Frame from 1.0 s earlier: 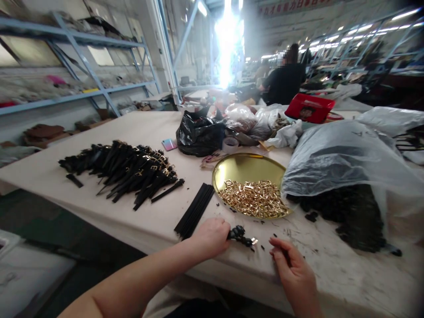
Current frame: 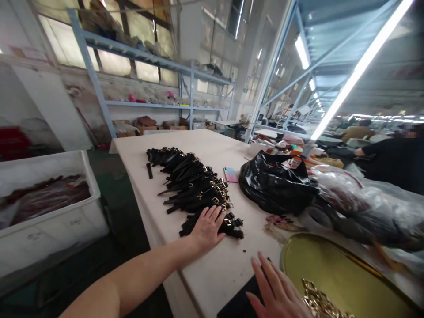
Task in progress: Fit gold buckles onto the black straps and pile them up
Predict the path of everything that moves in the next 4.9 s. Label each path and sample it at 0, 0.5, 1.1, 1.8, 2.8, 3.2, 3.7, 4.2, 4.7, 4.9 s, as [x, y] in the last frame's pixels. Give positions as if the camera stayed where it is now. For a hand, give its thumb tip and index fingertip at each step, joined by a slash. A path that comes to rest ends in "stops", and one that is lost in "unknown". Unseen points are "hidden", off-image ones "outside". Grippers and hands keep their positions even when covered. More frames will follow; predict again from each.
large pile of buckled black straps: [193, 184] [192, 183] [190, 176] [187, 165] [190, 162] stops
black strap: hidden hidden hidden hidden hidden hidden [243, 286] outside outside outside
left hand: [226, 235]/[226, 213] [200, 193]/[196, 179] [197, 184]/[195, 175] [195, 171]/[193, 164] [178, 169]/[180, 168] [204, 209]/[206, 204] [258, 267]/[252, 263] outside outside outside
right hand: [243, 275]/[240, 251] [208, 228]/[205, 206] [204, 210]/[202, 196] [198, 191]/[199, 180] [223, 225]/[213, 216] unknown

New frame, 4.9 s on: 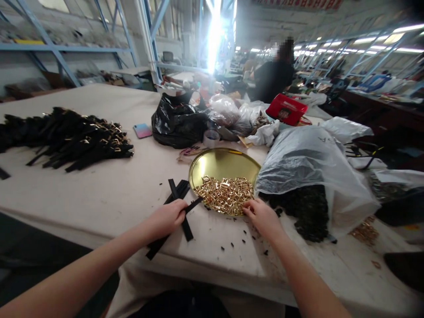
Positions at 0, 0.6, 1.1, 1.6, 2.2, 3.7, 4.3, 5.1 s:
black strap: [174, 223] [205, 263] [210, 272] [212, 271] [208, 275] [214, 268] [211, 250] [196, 253]
small black keeper loop: hidden hidden [275, 214] [255, 245] [247, 252] [234, 257] [220, 243] hidden
left hand: [186, 213]/[190, 213] [217, 250]/[217, 238] [221, 254]/[228, 242] [221, 250]/[230, 242] [224, 255]/[231, 252] [221, 261]/[227, 250] [221, 242]/[222, 236] [220, 241]/[218, 238]
right hand: [246, 208]/[245, 208] [249, 213]/[248, 214] [275, 216]/[273, 216] [256, 249]/[258, 245] [251, 250]/[249, 241] [233, 260]/[233, 258] [223, 247]/[220, 248] [241, 227]/[240, 229]

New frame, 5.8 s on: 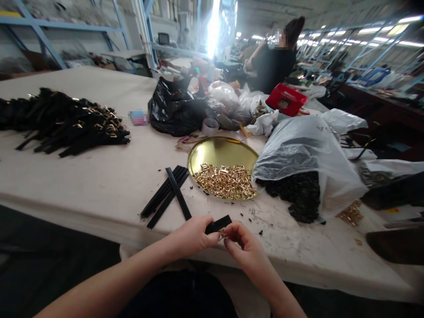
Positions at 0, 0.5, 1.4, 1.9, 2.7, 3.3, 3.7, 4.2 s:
black strap: [199, 235] [199, 235] [199, 246] [204, 239] [204, 247] [203, 233] [204, 230] [202, 236]
gold buckle: [223, 234] [229, 222] [219, 236] [224, 230] [216, 239] hidden hidden hidden
left hand: [220, 234]/[214, 236] [218, 227]/[216, 236] [219, 238]/[220, 247] [218, 239]/[216, 243] [221, 243]/[214, 249] [222, 234]/[217, 242] [222, 226]/[216, 235] [222, 234]/[215, 242]
right hand: [225, 240]/[224, 237] [231, 223]/[232, 218] [224, 238]/[222, 231] [229, 230]/[225, 231] [223, 246]/[222, 249] [265, 209]/[260, 209] [274, 195]/[271, 195] [274, 202]/[271, 199]

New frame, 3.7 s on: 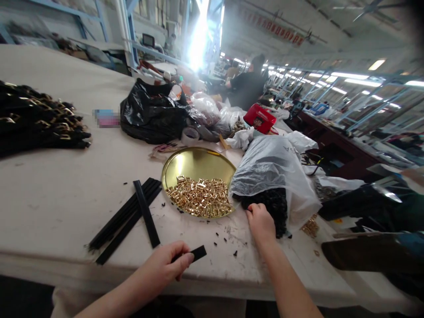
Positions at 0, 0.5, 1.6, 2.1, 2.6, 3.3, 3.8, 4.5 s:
black strap: [172, 262] [169, 272] [170, 268] [174, 266] [176, 274] [173, 295] [174, 284] [177, 302]
gold buckle: hidden hidden hidden [191, 257] [188, 269] [209, 283] hidden hidden
small black keeper loop: hidden [249, 217] [204, 251] [204, 253] [197, 277] [194, 288] [190, 282] [191, 301]
left hand: [195, 256]/[187, 267] [193, 268]/[185, 278] [190, 259]/[188, 269] [190, 261]/[196, 248] [191, 274]/[190, 267] [185, 296]/[187, 294] [184, 290]/[189, 285] [185, 311]/[190, 307]
right hand: [249, 211]/[247, 212] [249, 220]/[246, 217] [205, 254]/[206, 251] [203, 254]/[203, 253] [203, 272]/[200, 272] [200, 280]/[202, 285] [193, 279]/[198, 278] [197, 300]/[198, 303]

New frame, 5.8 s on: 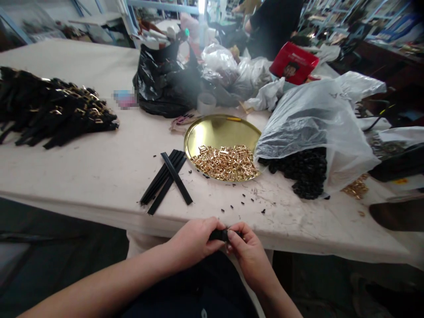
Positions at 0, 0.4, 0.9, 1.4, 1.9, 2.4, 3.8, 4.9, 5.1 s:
black strap: [212, 235] [210, 236] [208, 242] [212, 240] [213, 238] [220, 238] [245, 188] stops
black strap: [177, 178] [177, 178] [177, 178] [177, 178] [177, 178] [177, 178] [164, 182] [221, 220] [220, 223]
small black keeper loop: [225, 235] [225, 237] [220, 247] [224, 241] [223, 239] hidden [264, 194] stops
left hand: [220, 244]/[224, 231] [217, 244]/[224, 234] [214, 253]/[219, 241] [216, 250]/[224, 238] [218, 241]/[217, 246] [223, 246]/[230, 250] [174, 170]/[171, 156] [233, 207]/[237, 199] [233, 211]/[237, 202]
right hand: [230, 231]/[232, 235] [230, 236]/[229, 233] [224, 246]/[227, 245] [228, 240]/[227, 238] [228, 238]/[226, 237] [228, 250]/[224, 240] [263, 200]/[266, 190] [272, 168]/[275, 168] [272, 171]/[276, 170]

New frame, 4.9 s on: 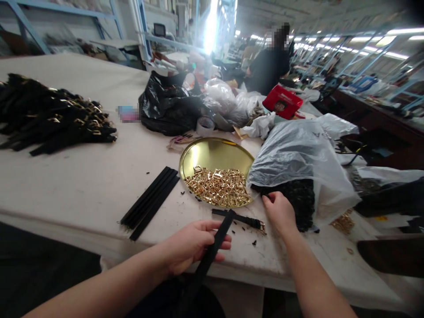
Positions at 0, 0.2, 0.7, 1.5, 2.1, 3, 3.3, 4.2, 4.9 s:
black strap: [211, 255] [209, 260] [205, 250] [198, 256] [199, 241] [179, 255] [180, 247] [195, 237] [188, 263]
small black keeper loop: hidden [266, 198] [255, 229] [233, 244] [218, 237] hidden hidden hidden hidden
gold buckle: hidden hidden hidden hidden hidden [232, 202] [233, 202] [219, 227] [211, 250]
left hand: [224, 241]/[229, 230] [223, 245]/[229, 233] [229, 241]/[228, 247] [212, 255]/[216, 257] [215, 239]/[218, 231] [202, 236]/[198, 243] [202, 230]/[197, 236] [219, 226]/[213, 235] [206, 263]/[211, 268]
right hand: [265, 197]/[268, 197] [265, 199]/[269, 199] [261, 229]/[256, 220] [228, 246]/[230, 237] [220, 240]/[215, 232] [233, 201]/[237, 203] [233, 202]/[238, 205] [217, 233]/[217, 223] [215, 253]/[216, 246]

